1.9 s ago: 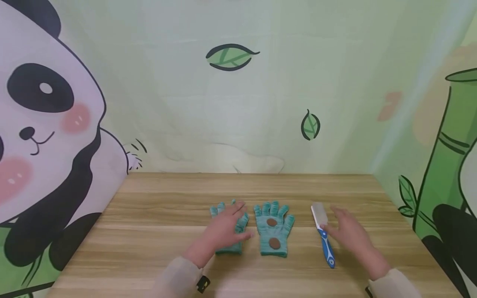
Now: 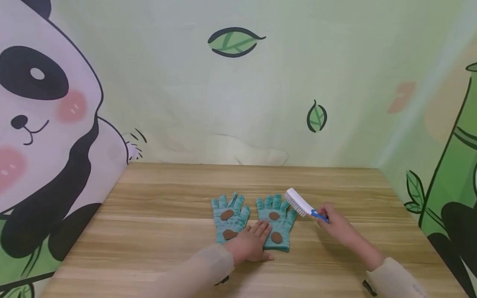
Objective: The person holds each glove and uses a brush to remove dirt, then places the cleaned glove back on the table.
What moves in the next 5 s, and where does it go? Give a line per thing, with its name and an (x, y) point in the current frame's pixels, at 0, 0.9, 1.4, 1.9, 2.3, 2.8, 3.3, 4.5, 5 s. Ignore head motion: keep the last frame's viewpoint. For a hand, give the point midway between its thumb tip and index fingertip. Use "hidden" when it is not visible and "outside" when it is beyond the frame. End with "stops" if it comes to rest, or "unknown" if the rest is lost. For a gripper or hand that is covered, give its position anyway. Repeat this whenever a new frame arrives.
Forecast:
white brush with blue handle: (312, 213) (302, 218) (303, 220) (301, 221) (301, 217) (304, 213) (300, 219) (298, 221) (307, 206)
right hand: (308, 212) (298, 215) (298, 217) (296, 218) (296, 215) (298, 211) (295, 216) (292, 217) (301, 207)

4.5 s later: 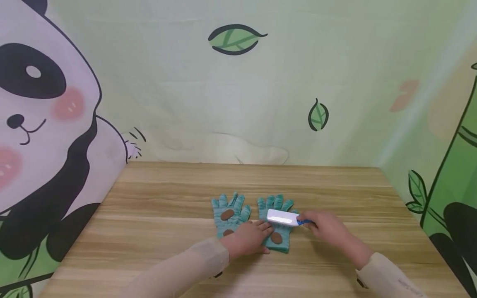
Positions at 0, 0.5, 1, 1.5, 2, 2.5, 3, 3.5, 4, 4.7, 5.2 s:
white brush with blue handle: (299, 221) (308, 206) (299, 220) (305, 204) (301, 217) (301, 216) (302, 208) (301, 215) (297, 218) (299, 220) (295, 217)
right hand: (293, 217) (302, 206) (293, 216) (298, 205) (296, 214) (296, 213) (298, 209) (295, 215) (293, 215) stops

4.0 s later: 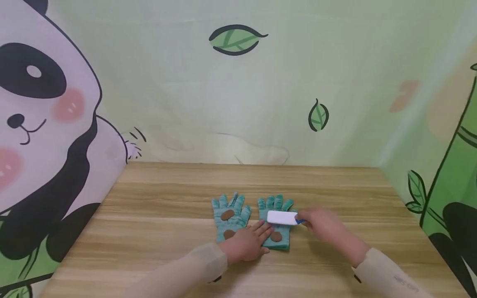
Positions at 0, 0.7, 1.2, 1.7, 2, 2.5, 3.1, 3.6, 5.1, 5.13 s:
white brush with blue handle: (297, 219) (299, 220) (296, 217) (294, 218) (304, 206) (303, 211) (297, 218) (302, 213) stops

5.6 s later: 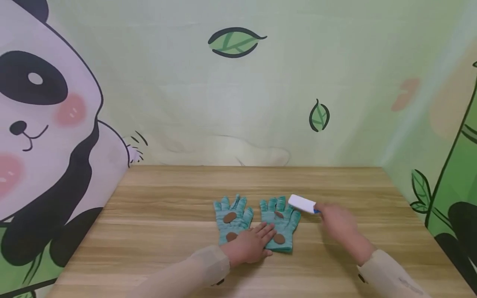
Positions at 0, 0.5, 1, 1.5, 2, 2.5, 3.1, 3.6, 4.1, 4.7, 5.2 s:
white brush with blue handle: (316, 209) (309, 212) (302, 216) (304, 209) (301, 212) (302, 215) (303, 217) (304, 216) (304, 215) (302, 217) (302, 213)

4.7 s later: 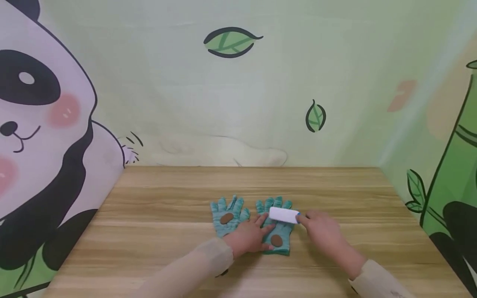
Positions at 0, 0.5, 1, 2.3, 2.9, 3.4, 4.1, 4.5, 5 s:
white brush with blue handle: (299, 218) (299, 214) hidden (312, 211) (301, 219) (323, 203) (313, 212) (330, 208) (320, 215)
brown dirt patch: hidden hidden hidden (277, 215) (288, 207) (297, 200) (299, 198) (314, 188) (314, 188)
left hand: (269, 230) (269, 230) (269, 230) (268, 228) (269, 229) (268, 229) (267, 234) (265, 240) (265, 253)

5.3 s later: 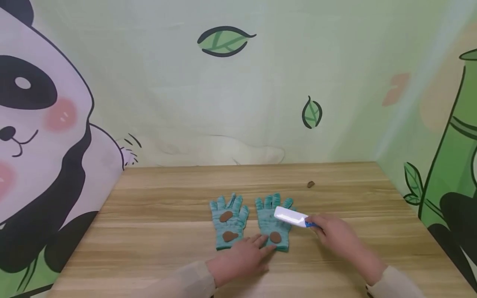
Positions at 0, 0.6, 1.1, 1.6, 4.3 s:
white brush with blue handle: (307, 222) (299, 240) (300, 239) (303, 237) (301, 245)
right hand: (301, 219) (295, 236) (297, 234) (300, 234) (298, 239)

